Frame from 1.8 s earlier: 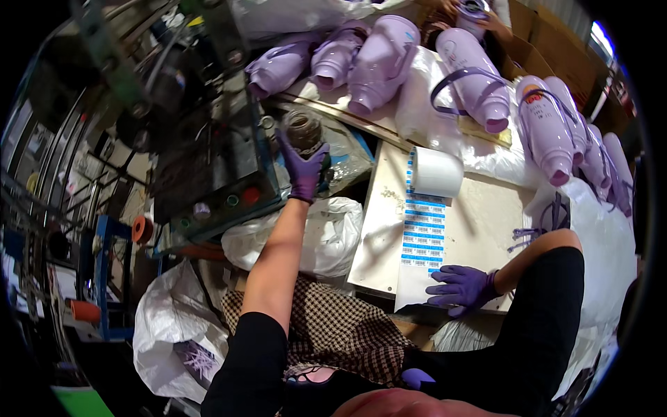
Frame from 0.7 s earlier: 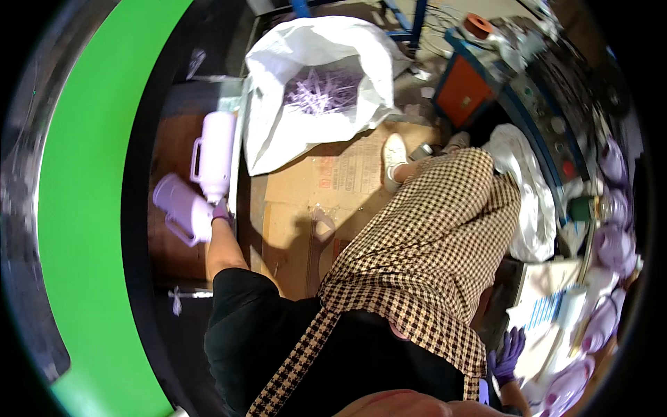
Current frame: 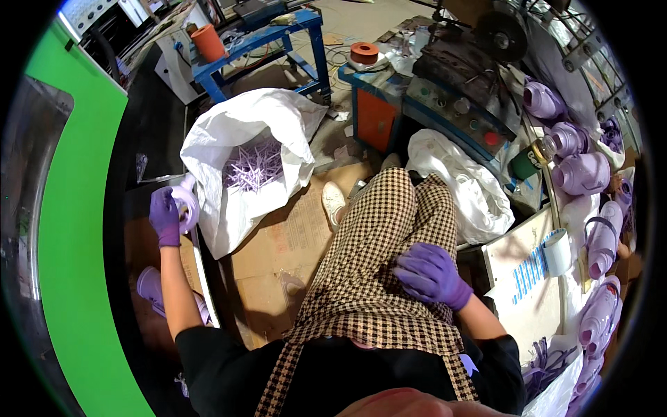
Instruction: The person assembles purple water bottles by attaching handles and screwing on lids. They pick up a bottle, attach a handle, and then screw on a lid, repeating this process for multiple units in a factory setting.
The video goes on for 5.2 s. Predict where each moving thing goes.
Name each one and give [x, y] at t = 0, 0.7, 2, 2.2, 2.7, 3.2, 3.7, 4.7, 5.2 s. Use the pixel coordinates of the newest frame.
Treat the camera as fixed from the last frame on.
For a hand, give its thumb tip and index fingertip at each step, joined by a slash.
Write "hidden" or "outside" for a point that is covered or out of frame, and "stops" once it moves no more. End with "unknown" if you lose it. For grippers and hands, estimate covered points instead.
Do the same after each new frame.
purple bottle shell with side grip: [185, 206] [287, 267] [274, 290] [280, 290] [290, 248] [350, 207] [304, 178] [339, 218] [338, 213]
small translucent white ring: hidden hidden hidden hidden hidden hidden hidden [464, 159] [394, 221]
left hand: [169, 197]/[169, 191] [323, 279]/[321, 268] [281, 292]/[277, 261] [288, 291]/[287, 266] [299, 250]/[272, 215] [384, 235]/[377, 195] [278, 183]/[249, 157] [349, 241]/[342, 233] [355, 232]/[325, 186]
right hand: [406, 282]/[398, 270] [386, 265]/[384, 257] [388, 252]/[388, 245] [389, 249]/[386, 243] [391, 254]/[390, 241] [366, 253]/[368, 228] [417, 228]/[420, 205] [467, 163]/[474, 147] [388, 233]/[399, 228]

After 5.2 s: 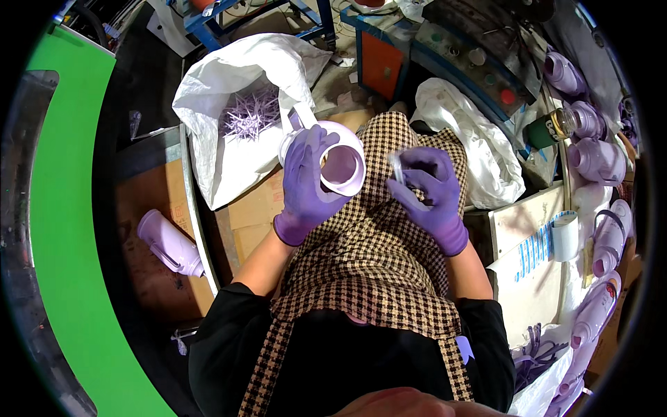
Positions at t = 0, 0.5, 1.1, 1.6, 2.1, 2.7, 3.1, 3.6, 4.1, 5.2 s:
purple bottle shell with side grip: [331, 156] [313, 140] [327, 139] [411, 164] [409, 162] [416, 165] [411, 168] [383, 128] [510, 12] outside
blue and white barcode sticker: hidden hidden hidden hidden [521, 272] [515, 192] [461, 132] hidden hidden hidden
left hand: [353, 178]/[316, 125] [374, 183]/[369, 131] [385, 192]/[388, 144] [343, 249]/[360, 259] [345, 247]/[357, 256] [355, 251]/[378, 258] [354, 256]/[375, 267] [331, 194]/[287, 156] [467, 28]/[434, 10] [456, 154]/[473, 145]
right hand: [390, 183]/[402, 177] [373, 186]/[368, 177] [372, 201]/[368, 180] [509, 278]/[526, 274] [514, 274]/[521, 274] [512, 199]/[516, 189] [464, 124]/[464, 128] [472, 149]/[486, 143] [430, 173]/[434, 169] [423, 169]/[428, 165]

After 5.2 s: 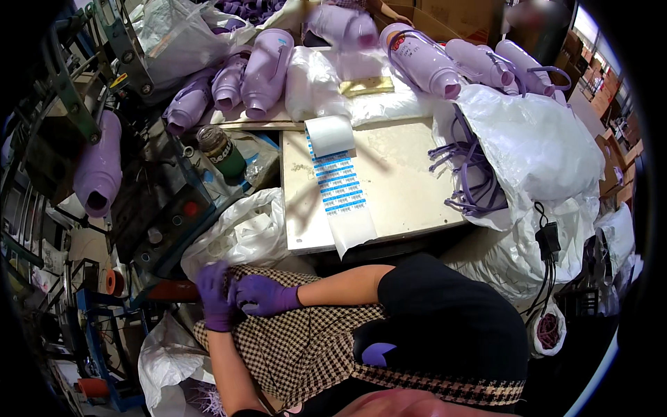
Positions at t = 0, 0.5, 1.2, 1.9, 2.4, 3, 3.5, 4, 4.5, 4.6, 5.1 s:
purple bottle shell with side grip: [100, 165] [100, 165] [100, 165] [100, 165] [100, 165] [90, 178] [127, 305] [236, 348] [232, 356] [236, 353] [242, 333]
purple arched carry handle: hidden hidden hidden hidden [443, 142] [404, 158] [411, 108] [124, 228] [110, 244] [218, 317] [130, 223]
left hand: [232, 280]/[223, 265] [232, 280]/[230, 273] [232, 271]/[230, 265] [231, 269]/[230, 264] [229, 261]/[226, 254] [101, 189]/[94, 209] [97, 380]/[88, 357] [157, 303]/[169, 278] [157, 308]/[169, 286] [168, 300]/[179, 281] [161, 283]/[143, 270]
right hand: [245, 311]/[243, 304] [248, 311]/[246, 307] [275, 287]/[266, 280] [466, 147]/[461, 139] [436, 145]/[430, 140] [381, 189]/[379, 186] [392, 162]/[398, 145] [177, 232]/[167, 236] [179, 255]/[181, 262] [213, 318]/[202, 309] [196, 224]/[176, 234]

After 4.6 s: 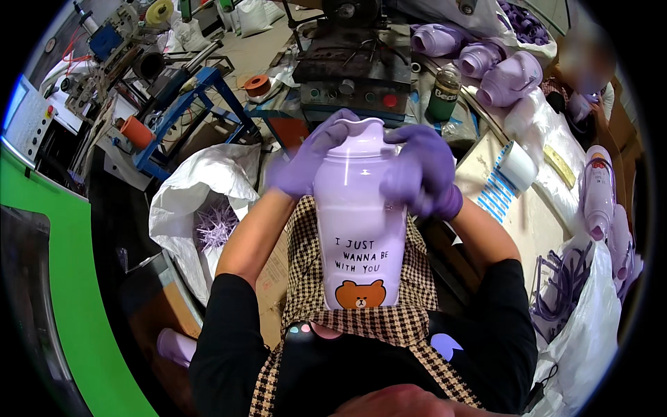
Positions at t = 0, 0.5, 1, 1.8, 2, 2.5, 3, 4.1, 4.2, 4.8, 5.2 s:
purple bottle shell with side grip: [361, 219] [368, 212] [365, 215] [376, 216] [372, 215] [422, 222] [575, 137] hidden hidden hidden hidden
purple bottle shell with side grip: [177, 347] [177, 347] [177, 347] [177, 347] [177, 347] [177, 347] [177, 347] [192, 338] [190, 336] [194, 268] [256, 225]
purple arched carry handle: [396, 182] [370, 60] [357, 65] [401, 67] [391, 65] [518, 123] [572, 121] hidden hidden hidden hidden
left hand: [348, 132]/[367, 132] [347, 118]/[343, 95] [320, 103]/[347, 94] [363, 117]/[371, 119] [361, 126]/[364, 127] [378, 174]/[368, 124] [296, 217]/[296, 209] [202, 366]/[208, 361] [199, 364]/[204, 359] [199, 286]/[193, 274] [313, 246]/[276, 204]
right hand: [393, 179]/[388, 165] [413, 115]/[388, 104] [428, 119]/[390, 111] [397, 129]/[395, 123] [407, 124]/[393, 120] [498, 156]/[478, 140] [560, 160]/[562, 158] [484, 176]/[473, 163] [483, 176]/[473, 163] [380, 210]/[371, 203] [319, 239]/[313, 218]

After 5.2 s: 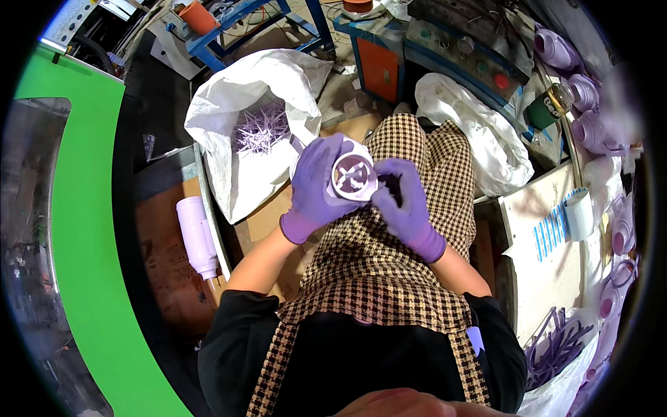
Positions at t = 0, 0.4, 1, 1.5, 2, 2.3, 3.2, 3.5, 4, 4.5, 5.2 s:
purple bottle shell with side grip: [346, 172] [345, 172] [280, 138] [315, 163] [332, 164] [338, 157] [435, 153] [435, 155] [419, 151] [420, 144] outside
blue and white barcode sticker: hidden hidden hidden hidden hidden hidden [534, 232] [536, 229] [463, 121] [425, 83] hidden
left hand: [368, 195]/[346, 138] [376, 202]/[360, 152] [289, 165]/[269, 139] [344, 196]/[340, 178] [363, 196]/[331, 122] [372, 199]/[368, 145] [372, 247]/[389, 251] [375, 251]/[392, 253] [375, 237]/[397, 244] [362, 245]/[387, 236] [455, 4]/[442, 1]
right hand: [378, 192]/[380, 167] [357, 217]/[354, 194] [470, 112]/[475, 112] [477, 117]/[484, 120] [364, 201]/[358, 184] [362, 195]/[358, 190] [531, 234]/[543, 229] [531, 232]/[536, 235] [476, 121]/[474, 120] [463, 101]/[482, 95] [440, 157]/[443, 152]

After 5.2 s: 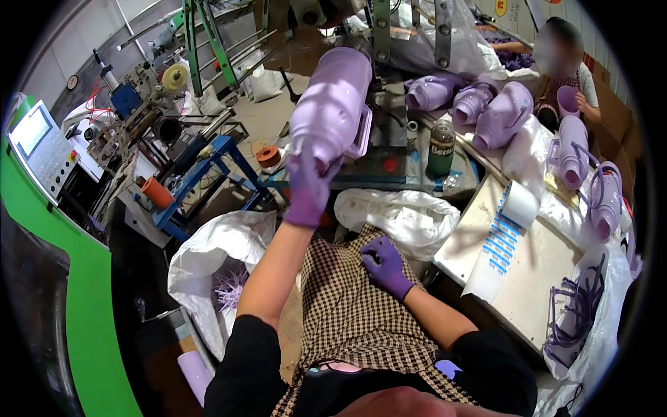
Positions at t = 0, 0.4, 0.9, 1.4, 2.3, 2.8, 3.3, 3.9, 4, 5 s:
purple bottle shell with side grip: [331, 107] [339, 70] [334, 86] [334, 86] [334, 86] [334, 86] [334, 86] [334, 86] [334, 86] hidden
purple bottle shell with side grip: [195, 376] [195, 376] [195, 376] [195, 376] [177, 352] [178, 339] [164, 327] [264, 296] [265, 296] [230, 278]
left hand: [313, 139]/[309, 137] [348, 92]/[321, 74] [342, 144]/[328, 108] [223, 390]/[225, 390] [179, 369]/[188, 368] [181, 349]/[190, 351] [175, 341]/[168, 342] [291, 312]/[285, 288] [312, 315]/[287, 280] [242, 292]/[223, 283]
right hand: [367, 257]/[368, 251] [363, 259]/[364, 254] [365, 258]/[365, 254] [376, 252]/[376, 247] [372, 259]/[371, 253] [371, 261]/[369, 255] [368, 263]/[365, 257] [304, 291]/[298, 276] [309, 291]/[304, 276] [337, 256]/[328, 243]

